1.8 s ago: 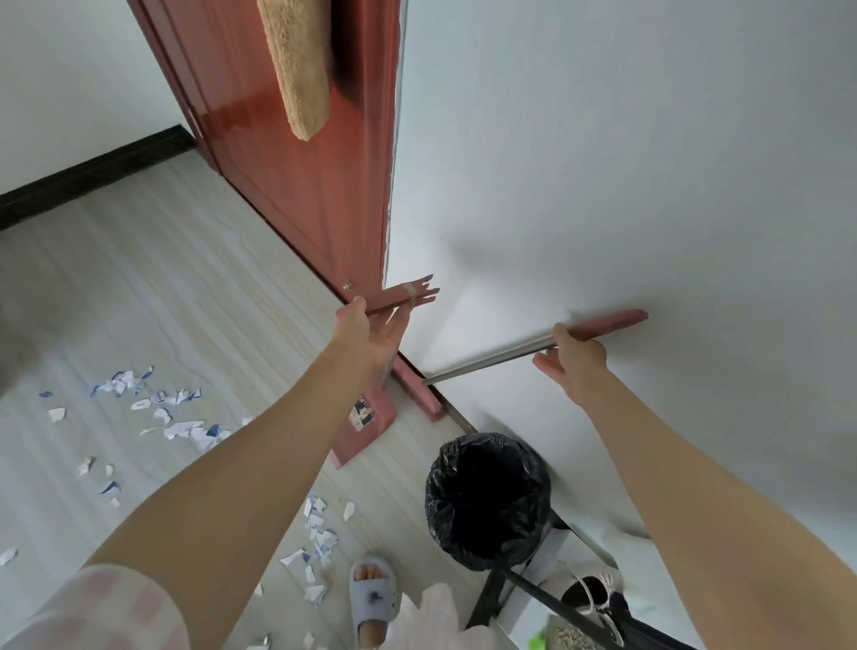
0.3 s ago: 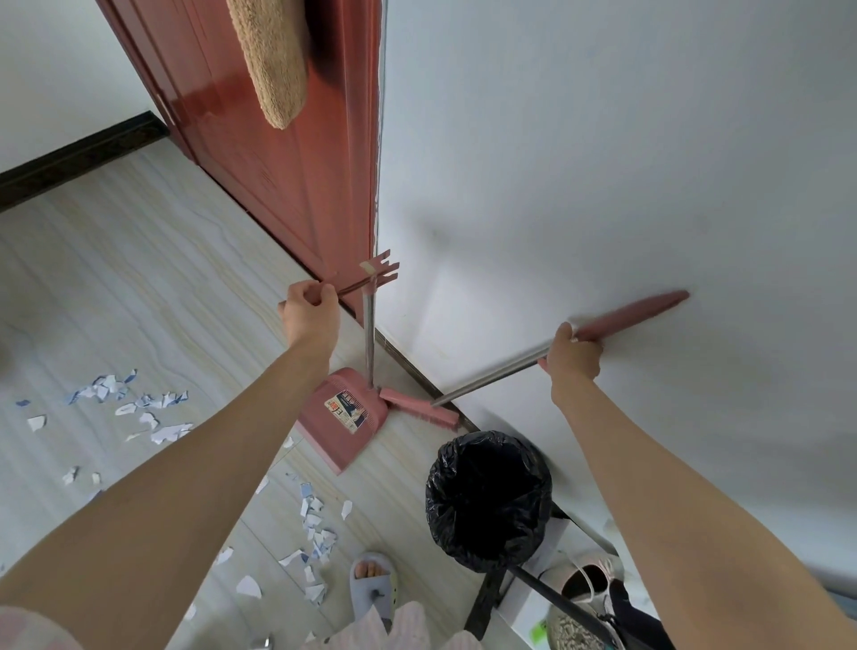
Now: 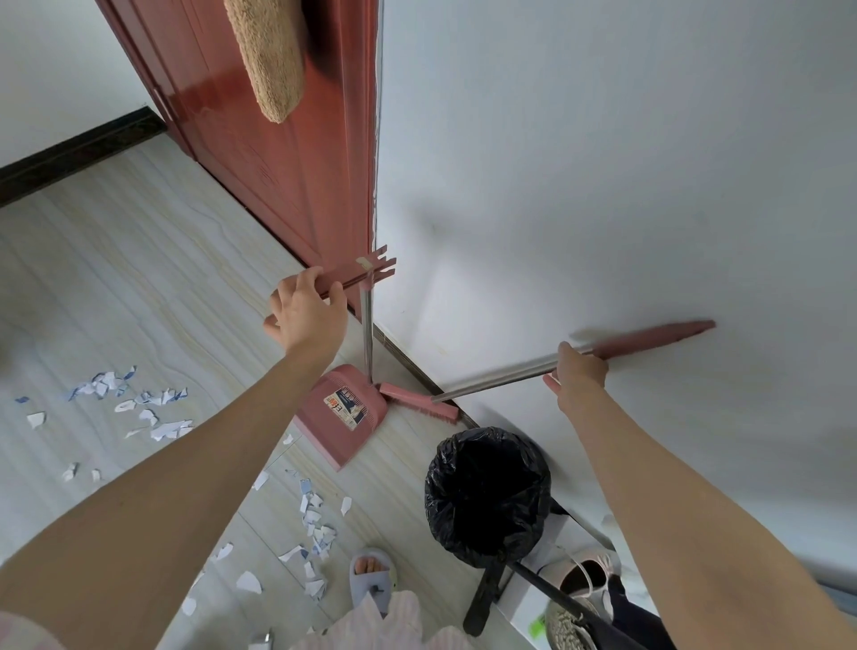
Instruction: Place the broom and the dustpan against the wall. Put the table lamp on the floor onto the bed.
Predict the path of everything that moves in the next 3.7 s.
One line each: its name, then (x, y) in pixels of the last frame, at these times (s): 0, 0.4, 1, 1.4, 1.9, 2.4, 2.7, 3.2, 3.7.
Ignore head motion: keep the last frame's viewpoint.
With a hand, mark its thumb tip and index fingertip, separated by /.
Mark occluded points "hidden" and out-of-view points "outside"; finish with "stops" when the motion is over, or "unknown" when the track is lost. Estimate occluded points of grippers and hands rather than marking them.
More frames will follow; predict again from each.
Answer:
pink broom with metal shaft: (522, 371) (525, 379) (512, 346) (448, 367) (455, 355) (477, 339) (477, 339) (477, 339) hidden
pink long-handled dustpan: (347, 406) (346, 406) (344, 406) (348, 407) (394, 411) (379, 413) (379, 413) (379, 413) hidden
left hand: (331, 283)/(318, 268) (331, 295)/(319, 267) (329, 304)/(315, 272) (354, 313)/(350, 304) (420, 314)/(422, 299) (243, 371)/(244, 353) outside outside outside
right hand: (561, 350)/(573, 358) (580, 353)/(574, 368) (564, 292)/(561, 311) (488, 308)/(487, 328) (490, 322)/(495, 324) (344, 406)/(343, 423) (155, 535)/(173, 538) outside outside

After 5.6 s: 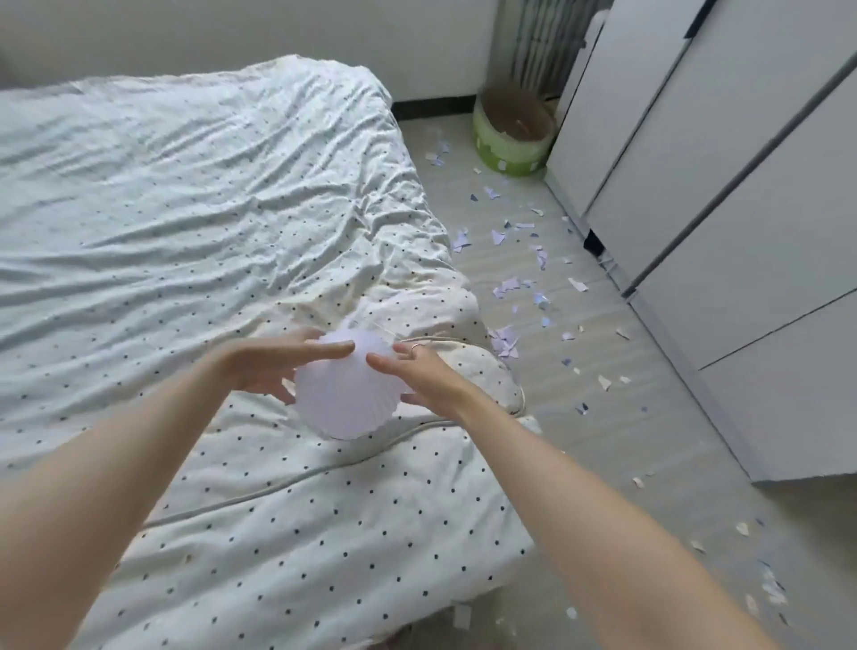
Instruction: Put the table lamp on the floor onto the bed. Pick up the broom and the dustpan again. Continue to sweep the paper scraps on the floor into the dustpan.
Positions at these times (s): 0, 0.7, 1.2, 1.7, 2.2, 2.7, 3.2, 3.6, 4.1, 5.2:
white table lamp with pleated shade: (348, 382) (314, 410) (314, 410) hidden hidden hidden hidden hidden hidden hidden
left hand: (357, 356)/(344, 349) (447, 292)/(438, 289) outside unknown
right hand: (367, 354)/(386, 351) (484, 333)/(476, 340) unknown

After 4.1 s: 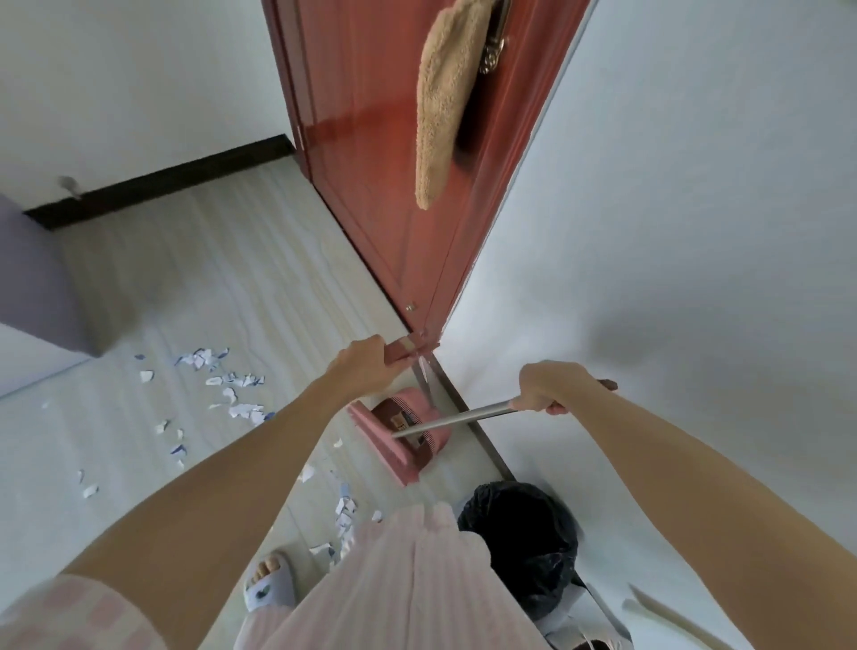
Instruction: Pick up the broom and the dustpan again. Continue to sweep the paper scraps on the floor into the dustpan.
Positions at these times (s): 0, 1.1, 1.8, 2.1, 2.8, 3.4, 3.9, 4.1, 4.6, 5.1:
pink broom with metal shaft: (479, 413) (366, 526) (331, 594) (351, 577) outside outside outside outside outside outside
pink long-handled dustpan: (406, 426) (158, 519) (230, 633) outside outside outside outside outside outside outside
left hand: (412, 355)/(385, 362) outside outside outside outside outside outside outside outside outside
right hand: (523, 395)/(542, 401) (403, 604)/(402, 621) outside outside outside outside outside outside outside outside

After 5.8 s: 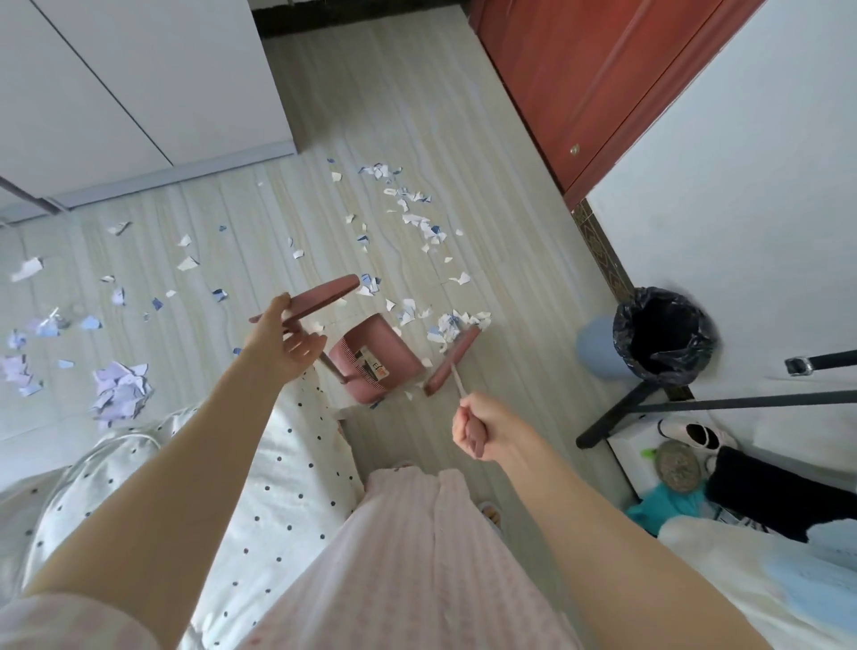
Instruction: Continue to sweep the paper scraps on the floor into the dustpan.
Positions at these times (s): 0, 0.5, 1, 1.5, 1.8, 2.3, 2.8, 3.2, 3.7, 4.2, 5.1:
pink broom with metal shaft: (459, 385) (482, 378) (410, 398) (421, 364) (440, 333) (551, 245) (474, 211) (478, 148) (444, 122) (413, 50) (356, 11)
pink long-handled dustpan: (371, 362) (366, 355) (328, 339) (273, 323) (278, 318) (377, 262) (404, 199) (346, 180) (301, 138) (323, 84) (280, 40)
pile of white and blue paper scraps: (449, 328) (453, 318) (453, 318) (453, 318) (453, 318) (453, 318) (413, 297) (360, 307) stops
left hand: (298, 293)/(301, 318) (332, 312)/(311, 322) (219, 279)/(212, 303) (175, 304)/(185, 318) (209, 303)/(203, 302) (281, 219)/(279, 216) (271, 171)/(272, 168) (260, 137)/(253, 139) (241, 104)/(238, 112) (227, 38)/(225, 64) (210, 31)/(210, 34)
right hand: (460, 410)/(462, 407) (488, 409)/(485, 408) (397, 430)/(391, 428) (442, 395)/(441, 408) (472, 364)/(472, 393) (545, 278)/(543, 286) (487, 235)/(484, 231) (505, 177)/(502, 184) (462, 165)/(451, 159) (444, 66)/(440, 72) (388, 14)/(396, 10)

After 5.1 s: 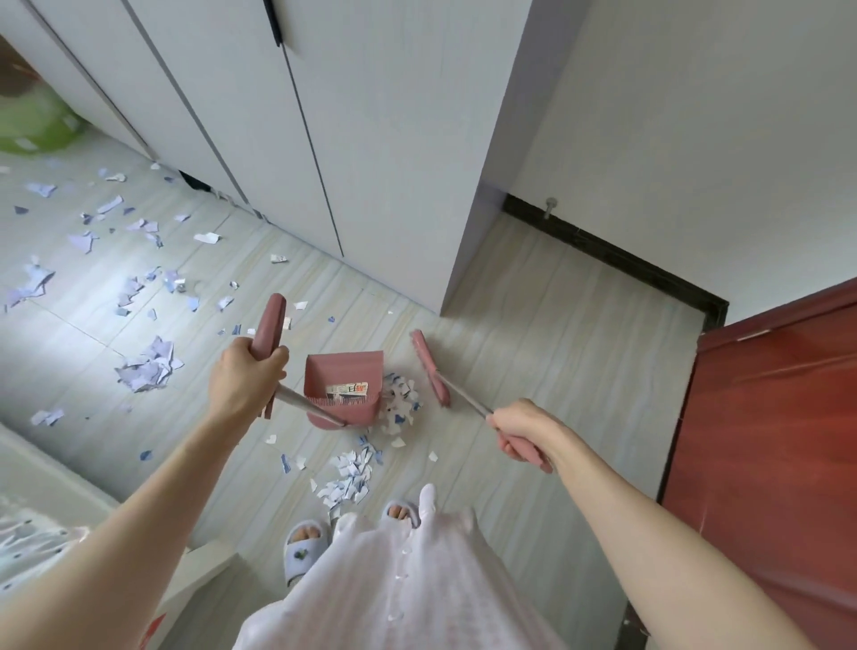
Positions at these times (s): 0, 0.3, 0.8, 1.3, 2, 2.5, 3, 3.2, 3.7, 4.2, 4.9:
pink broom with metal shaft: (465, 395) (473, 372) (380, 456) (375, 538) (257, 636) outside outside outside (100, 512) (114, 434) (54, 454)
pink long-handled dustpan: (343, 390) (323, 391) (263, 459) (132, 570) (78, 618) outside outside outside outside outside outside
pile of white and blue paper scraps: (348, 476) (348, 476) (312, 478) (208, 587) (294, 508) (305, 473) (305, 473) (288, 466) (244, 374) (236, 341) (236, 341)
left hand: (279, 352)/(276, 354) (241, 373)/(239, 376) (170, 426)/(164, 435) (66, 525)/(45, 541) outside outside outside outside outside outside outside
right hand: (496, 420)/(495, 438) (483, 407)/(475, 415) (399, 503)/(394, 514) (386, 592)/(371, 620) outside outside outside outside (124, 534)/(90, 562) (173, 459)/(161, 482) (112, 437)/(116, 444)

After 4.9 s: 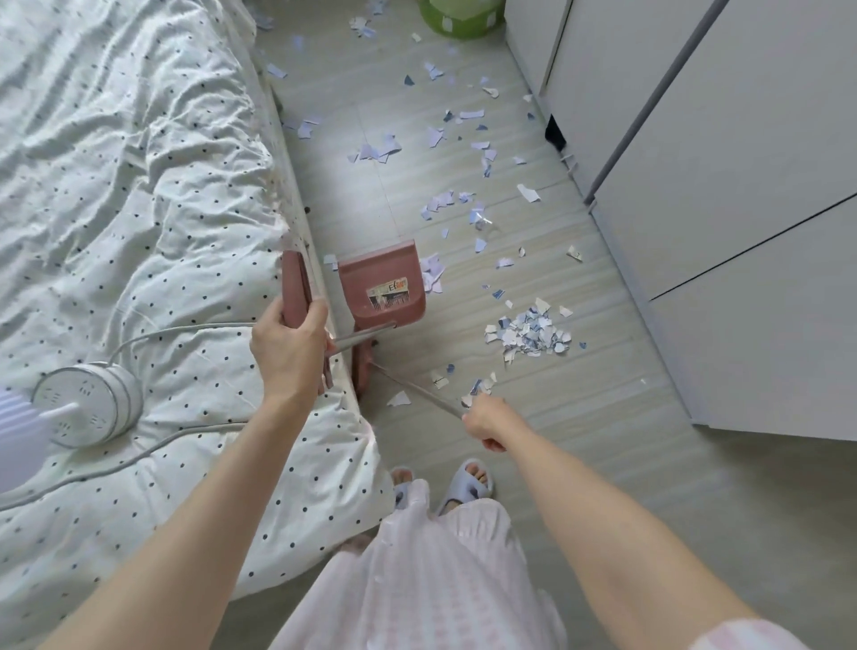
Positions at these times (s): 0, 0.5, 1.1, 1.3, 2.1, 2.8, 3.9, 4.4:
pink broom with metal shaft: (428, 395) (535, 377) (569, 413) (595, 381) (728, 390) (729, 418) (589, 320) (594, 312)
pink long-handled dustpan: (383, 291) (396, 276) (412, 306) (419, 314) (490, 330) (515, 365) (461, 307) (452, 298)
pile of white and blue paper scraps: (530, 334) (530, 334) (530, 334) (535, 334) (578, 334) (578, 334) (530, 290) (511, 301)
left hand: (319, 300)/(315, 321) (330, 281)/(326, 302) (349, 299)/(345, 319) (364, 302)/(359, 319) (448, 292)/(443, 304) (474, 324)/(469, 333) (413, 275)/(411, 276) (413, 260)/(411, 260)
right hand: (473, 415)/(479, 430) (608, 392)/(625, 391) (645, 401)/(644, 390) (678, 384)/(669, 378) (771, 467)/(776, 479) (727, 474)/(720, 473) (622, 363)/(625, 377) (662, 339)/(673, 348)

